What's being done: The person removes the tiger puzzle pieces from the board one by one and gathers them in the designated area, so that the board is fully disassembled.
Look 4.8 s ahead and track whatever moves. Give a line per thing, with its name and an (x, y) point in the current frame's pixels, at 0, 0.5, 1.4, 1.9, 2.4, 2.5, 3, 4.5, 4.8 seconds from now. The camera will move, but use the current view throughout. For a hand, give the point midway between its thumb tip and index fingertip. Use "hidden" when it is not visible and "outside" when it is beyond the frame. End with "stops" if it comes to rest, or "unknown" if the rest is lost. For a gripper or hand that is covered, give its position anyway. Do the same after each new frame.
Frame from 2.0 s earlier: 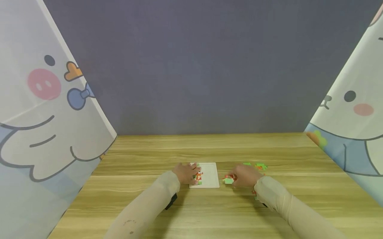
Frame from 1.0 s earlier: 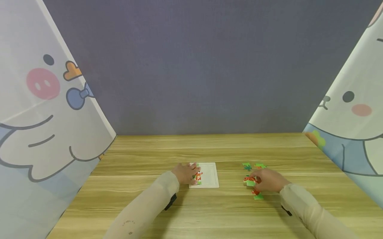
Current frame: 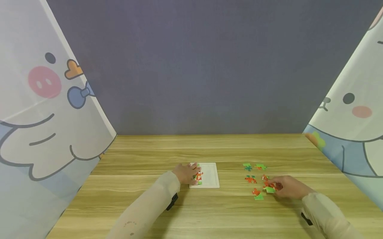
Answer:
orange and green puzzle piece: (270, 189) (274, 193) stops
left hand: (199, 179) (199, 180) (199, 180) (197, 179) (194, 189) (194, 192) (198, 200) (204, 198) (204, 198)
right hand: (275, 193) (280, 198) (279, 199) (269, 190) (252, 182) (248, 181) (222, 174) (200, 174) (201, 173)

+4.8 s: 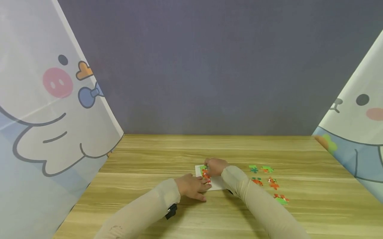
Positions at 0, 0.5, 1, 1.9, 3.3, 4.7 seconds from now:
green puzzle piece with orange corner: (204, 169) (206, 169) (204, 170) (208, 164) (240, 160) (273, 168)
left hand: (209, 198) (208, 196) (208, 197) (208, 195) (204, 178) (204, 175)
right hand: (206, 174) (207, 174) (205, 175) (209, 167) (243, 161) (277, 166)

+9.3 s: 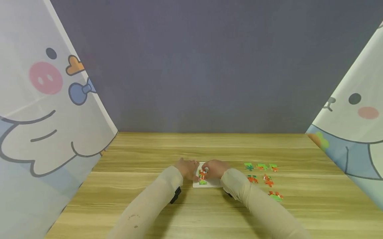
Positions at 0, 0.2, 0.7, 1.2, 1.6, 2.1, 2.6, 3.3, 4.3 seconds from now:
orange and white puzzle piece: (203, 173) (203, 173) (203, 173) (203, 172) (203, 172) (205, 170) (211, 169) (239, 169) (276, 170)
right hand: (203, 178) (203, 177) (203, 179) (204, 178) (205, 175) (206, 171) (211, 169) (239, 169) (280, 171)

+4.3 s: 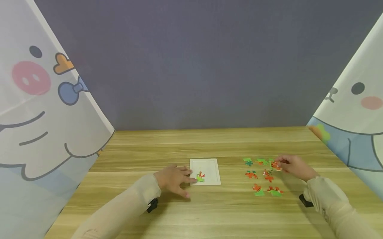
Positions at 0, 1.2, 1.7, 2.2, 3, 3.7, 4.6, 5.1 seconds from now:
orange and white puzzle piece: (276, 165) (281, 176) stops
right hand: (280, 167) (288, 176) unknown

